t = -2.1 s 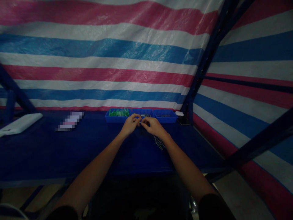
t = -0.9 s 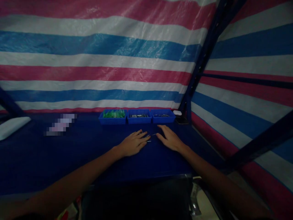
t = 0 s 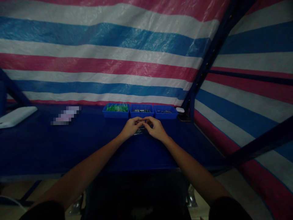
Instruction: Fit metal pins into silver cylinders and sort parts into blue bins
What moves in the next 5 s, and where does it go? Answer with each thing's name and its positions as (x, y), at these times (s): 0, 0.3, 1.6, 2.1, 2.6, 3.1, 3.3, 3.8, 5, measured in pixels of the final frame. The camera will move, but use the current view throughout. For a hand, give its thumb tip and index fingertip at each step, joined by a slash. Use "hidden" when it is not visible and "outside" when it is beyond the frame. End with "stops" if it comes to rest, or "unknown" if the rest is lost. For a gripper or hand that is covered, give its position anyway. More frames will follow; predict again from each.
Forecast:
left hand: (144, 123)/(144, 122) (143, 119)/(144, 118) (133, 119)/(129, 126) (134, 131)/(130, 131) (123, 130)/(125, 132) (130, 118)/(132, 117) (127, 129)/(128, 125) (130, 118)/(128, 123) (130, 128)/(132, 128)
right hand: (143, 124)/(142, 121) (144, 123)/(143, 125) (134, 125)/(134, 124) (156, 106)/(156, 112) (143, 117)/(145, 119) (138, 119)/(139, 121) (159, 105)/(159, 105) (133, 124)/(133, 122) unknown

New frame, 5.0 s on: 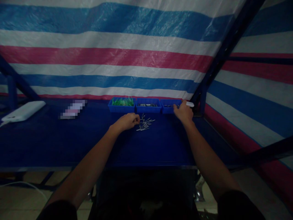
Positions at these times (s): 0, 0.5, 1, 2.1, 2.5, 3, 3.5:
thin metal pin: hidden (141, 115) (158, 103) hidden hidden hidden hidden
thin metal pin: hidden hidden hidden (143, 114) (156, 101) hidden hidden
left hand: (137, 122)/(138, 122) (139, 113)/(139, 117) (136, 122)/(140, 122) (141, 115)/(141, 114) (137, 116)/(138, 115) (138, 118)/(139, 120) (140, 112)/(142, 114)

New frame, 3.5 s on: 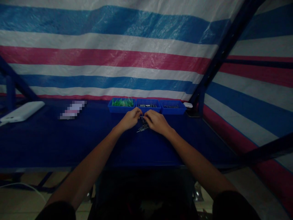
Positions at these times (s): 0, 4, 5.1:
left hand: (140, 113)/(142, 115) (143, 119)/(143, 121) (137, 122)/(137, 123)
right hand: (144, 118)/(145, 119) (149, 129)/(144, 125) (147, 117)/(147, 114)

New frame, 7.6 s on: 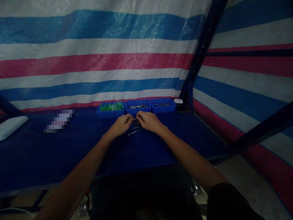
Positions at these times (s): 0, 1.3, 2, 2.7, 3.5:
right hand: (138, 119)/(137, 119) (143, 110)/(144, 113) (138, 119)/(138, 118) (138, 123)/(137, 120) (151, 107)/(152, 105)

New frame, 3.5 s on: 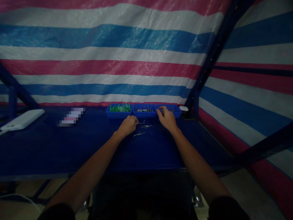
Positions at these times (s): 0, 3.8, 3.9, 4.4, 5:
thin metal pin: hidden (139, 119) (139, 119) (140, 121) (155, 109)
left hand: (137, 122)/(137, 124) (137, 115)/(136, 122) (135, 114)/(135, 121) (137, 115)/(137, 123) (144, 121)/(144, 122)
right hand: (158, 111)/(159, 110) (149, 110)/(148, 105) (144, 117)/(143, 113) (143, 123)/(142, 121) (157, 110)/(158, 109)

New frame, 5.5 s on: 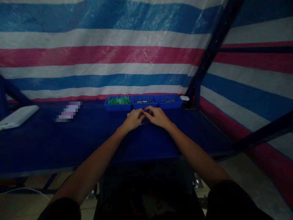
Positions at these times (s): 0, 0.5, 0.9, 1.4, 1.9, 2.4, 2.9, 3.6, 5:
thin metal pin: (143, 112) (147, 108) hidden hidden hidden hidden hidden hidden hidden
thin metal pin: hidden hidden (137, 121) (142, 113) hidden hidden hidden hidden hidden
thin metal pin: hidden (141, 124) (141, 124) (141, 124) (142, 118) (141, 112) (165, 100) hidden hidden
thin metal pin: hidden (151, 120) (151, 120) hidden hidden hidden (151, 119) (145, 112) hidden
left hand: (144, 116)/(145, 116) (142, 112)/(140, 118) (135, 121)/(133, 123) (140, 110)/(139, 117) (138, 118)/(138, 121) (139, 108)/(138, 116) (151, 122)/(149, 120) (141, 108)/(141, 115) (147, 107)/(146, 101)
right hand: (144, 113)/(144, 111) (152, 106)/(153, 111) (154, 105)/(156, 106) (144, 113)/(145, 116) (147, 111)/(150, 112) (144, 115)/(144, 114) (165, 99)/(166, 102) (146, 113)/(146, 115) (160, 101)/(162, 99)

